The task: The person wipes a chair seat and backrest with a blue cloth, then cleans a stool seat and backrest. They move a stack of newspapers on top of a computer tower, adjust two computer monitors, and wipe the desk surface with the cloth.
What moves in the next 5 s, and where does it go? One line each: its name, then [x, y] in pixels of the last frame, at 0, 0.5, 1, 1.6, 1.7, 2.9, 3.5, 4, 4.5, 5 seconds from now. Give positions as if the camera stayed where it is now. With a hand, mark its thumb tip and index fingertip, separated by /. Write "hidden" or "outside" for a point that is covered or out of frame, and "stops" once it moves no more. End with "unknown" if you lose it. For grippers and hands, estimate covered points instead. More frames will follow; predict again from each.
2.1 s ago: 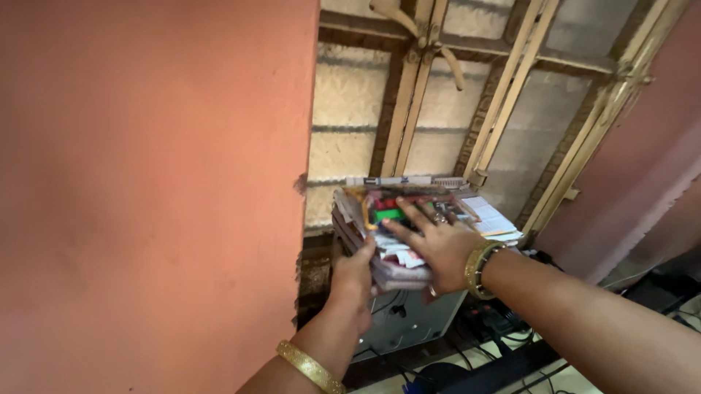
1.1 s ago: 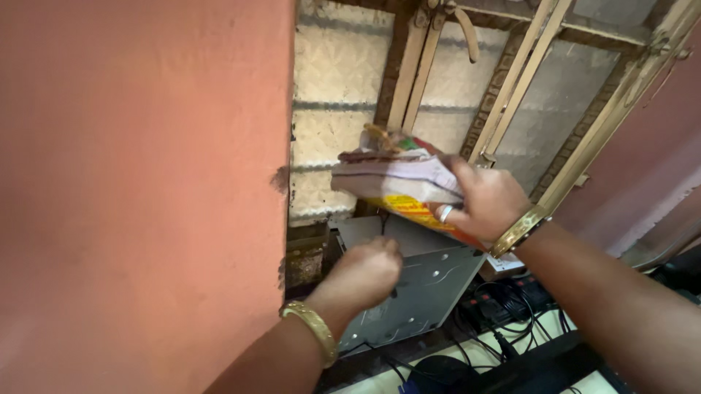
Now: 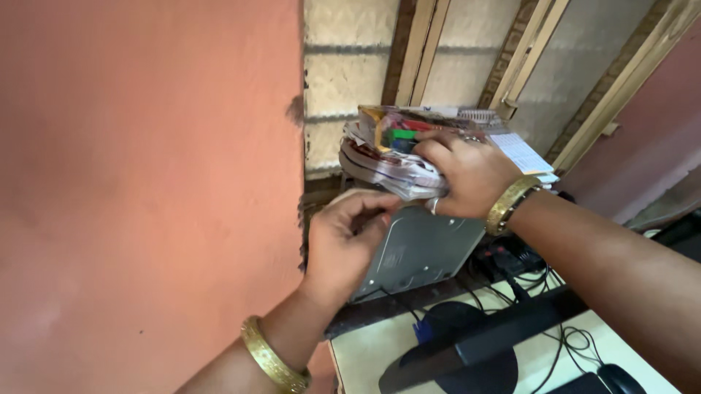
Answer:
stack of newspapers and notebooks: [427, 151] [423, 159] [435, 162] [510, 181] stops
black wired earphones: [361, 205] [376, 196] [365, 223] [435, 273] [436, 297] outside [480, 386] [479, 388] [474, 383] [467, 379]
left hand: [385, 220]/[394, 205] [379, 214]/[389, 175] [362, 237]/[377, 201] [419, 307]/[419, 271] [423, 334]/[437, 306] [400, 390]/[412, 391] [453, 392]/[453, 374] outside/[424, 369] [412, 393]/[433, 382] outside/[422, 376]
right hand: [430, 202]/[421, 147] [423, 241]/[396, 169] [432, 231]/[419, 161] [430, 268]/[418, 266] [442, 280]/[429, 273] outside/[430, 386] outside outside outside outside

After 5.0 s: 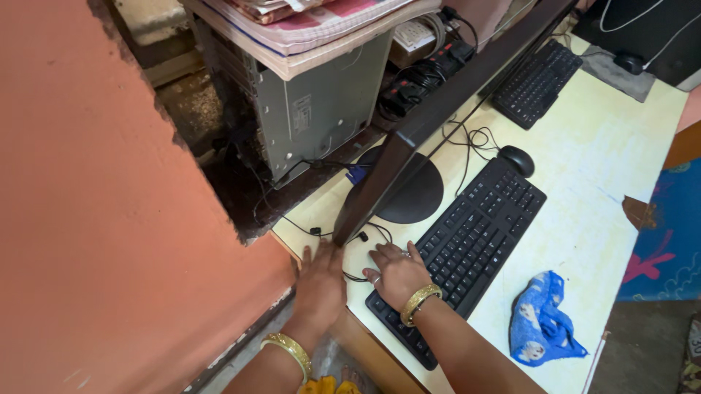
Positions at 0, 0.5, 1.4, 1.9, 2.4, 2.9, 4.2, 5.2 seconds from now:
large black keyboard: [466, 250] [466, 250] [361, 212] [342, 223] [178, 308] [130, 329] outside outside
black wired mouse: [516, 161] [516, 161] [516, 161] [516, 161] [516, 161] [289, 194] [86, 334] [86, 334]
slim black keyboard: [538, 83] [538, 83] [538, 83] [538, 83] [538, 83] [538, 83] [538, 83] [237, 149]
left hand: [339, 275]/[339, 247] [327, 277]/[341, 267] [285, 252]/[261, 238] [266, 254]/[238, 235] [302, 278]/[292, 230] [297, 239]/[256, 202] [279, 188]/[243, 139] [149, 225]/[121, 241]
right hand: [366, 273]/[372, 253] [446, 272]/[443, 241] [422, 199]/[415, 201] [418, 196]/[413, 196] [334, 199]/[345, 165] [314, 208]/[315, 177] [386, 134]/[387, 90] [340, 123]/[350, 112]

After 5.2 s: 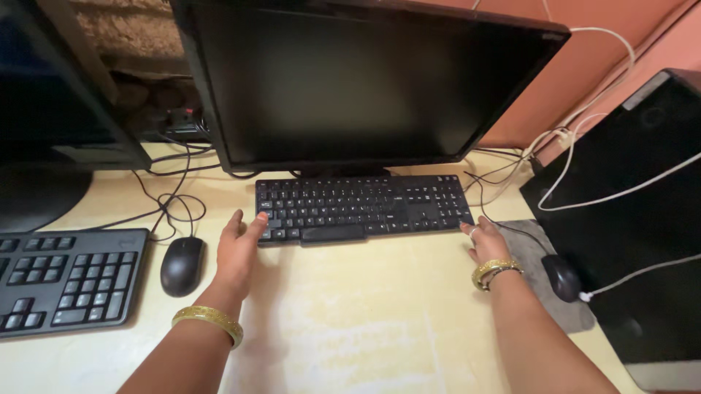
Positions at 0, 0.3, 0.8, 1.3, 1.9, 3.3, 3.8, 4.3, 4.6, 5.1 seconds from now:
slim black keyboard: [361, 207] [357, 206] [338, 245] [335, 236] [318, 253] stops
black Wipro monitor: [361, 88] [361, 88] [361, 88] [361, 88] [361, 88] [315, 91] [307, 104] [313, 105] [304, 103] [300, 129]
left hand: [262, 216]/[237, 213] [263, 203]/[248, 205] [236, 246]/[217, 246] [225, 240]/[205, 236] [131, 147]/[147, 137] [147, 121]/[174, 116] [142, 123]/[157, 119] [144, 115]/[156, 117] [131, 109]/[149, 114] [249, 164]/[184, 121]
right hand: [463, 225]/[479, 219] [447, 218]/[452, 212] [429, 258]/[453, 246] [429, 251]/[457, 239] [494, 134]/[506, 127] [518, 101]/[509, 110] [502, 106]/[481, 107] [502, 104]/[487, 114] [495, 103]/[477, 112] [415, 130]/[443, 104]

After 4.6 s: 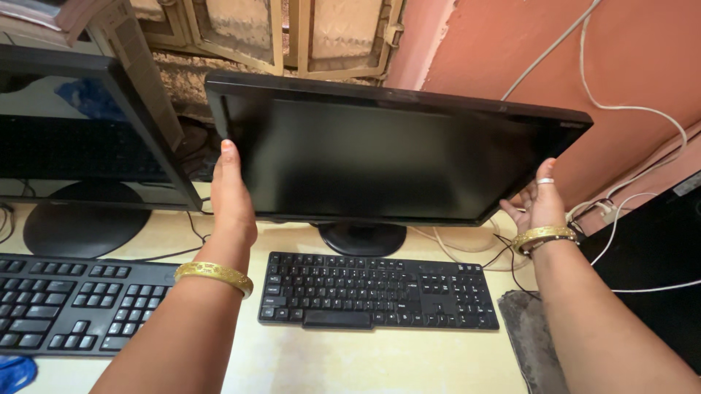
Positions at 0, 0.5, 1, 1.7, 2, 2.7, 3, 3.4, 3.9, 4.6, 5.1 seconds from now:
slim black keyboard: [378, 292] [378, 292] [358, 280] [353, 283] [352, 283] [302, 231] stops
black Wipro monitor: [381, 153] [384, 179] stops
worn gray mouse pad: [531, 341] [531, 341] [531, 341] [531, 341] [531, 341] [531, 341] [531, 341] [469, 319] [464, 314] [451, 316] [453, 313]
black wired mouse: [593, 357] [593, 357] [593, 357] [593, 357] [593, 357] [593, 357] [593, 357] [593, 357] [593, 357] [474, 313] [546, 328]
left hand: [225, 145]/[233, 148] [314, 199]/[266, 157] [252, 282]/[219, 266] [258, 286]/[230, 266] [264, 291]/[237, 269] [340, 291]/[320, 254] [398, 310]/[394, 267] [422, 364]/[424, 320] [422, 363]/[416, 318] [409, 372]/[411, 317] [403, 373]/[410, 317]
right hand: [553, 159]/[532, 165] [470, 179]/[499, 156] [447, 285]/[459, 276] [451, 303]/[460, 294] [451, 303]/[464, 293] [502, 332]/[531, 304] [520, 362]/[541, 332] [447, 381]/[454, 346] [434, 369]/[437, 336] [452, 328]/[465, 305] [425, 341]/[430, 313]

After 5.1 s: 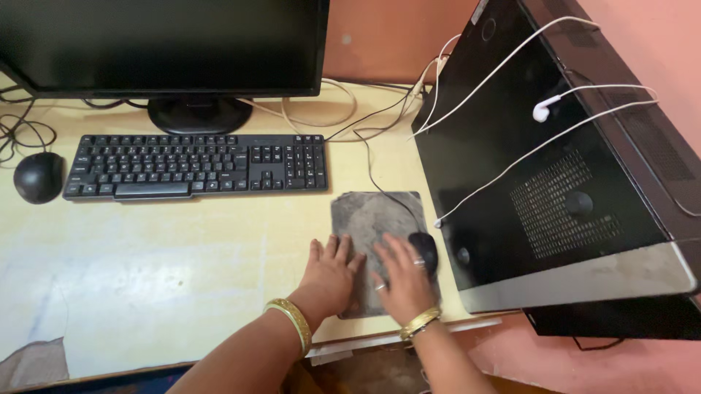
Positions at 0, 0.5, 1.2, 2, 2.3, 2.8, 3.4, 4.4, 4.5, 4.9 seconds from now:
slim black keyboard: [199, 165] [199, 165] [199, 165] [294, 163] [432, 175] stops
worn gray mouse pad: [383, 253] [387, 257] [455, 251] stops
blue patterned cloth: hidden hidden outside outside outside outside [52, 232] [314, 251] [333, 242] [387, 304]
left hand: [354, 309]/[361, 252] [352, 317]/[363, 261] [162, 174]/[177, 177] [188, 195]/[187, 195] [179, 191]/[186, 188] [121, 177]/[129, 175] [132, 249]/[97, 222] [343, 298]/[334, 247] [357, 287]/[349, 238] [368, 312]/[384, 319]
right hand: [377, 275]/[381, 246] [368, 283]/[369, 253] [416, 198]/[409, 186] [415, 198]/[427, 186] [407, 196]/[424, 175] [268, 198]/[252, 158] [251, 223]/[236, 202] [422, 288]/[423, 258] [432, 304]/[434, 274] [428, 308]/[427, 282]

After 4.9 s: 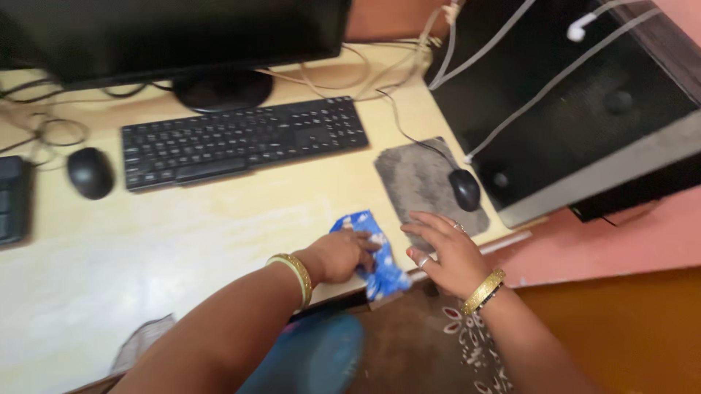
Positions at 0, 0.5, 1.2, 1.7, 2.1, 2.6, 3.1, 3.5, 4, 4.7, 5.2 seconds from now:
blue patterned cloth: [370, 254] [249, 312] [7, 317] [241, 253] [187, 244] [34, 301] [156, 232] [174, 266] [66, 325] [157, 254] [143, 250]
left hand: [352, 271]/[369, 275] [249, 299]/[246, 305] [78, 306]/[101, 290] [315, 269]/[303, 234] [246, 255]/[226, 227] [81, 292]/[46, 291] [205, 227]/[195, 208] [265, 252]/[253, 224] [154, 313]/[137, 290] [232, 249]/[229, 229] [171, 257]/[190, 259]
right hand: [410, 253]/[405, 229] [319, 221]/[305, 201] [244, 231]/[226, 218] [283, 221]/[271, 203] [294, 238]/[280, 226] [279, 250]/[264, 242] [270, 220]/[258, 208] [272, 226]/[260, 210] [324, 242]/[272, 207] [340, 265]/[284, 227] [343, 269]/[286, 227]

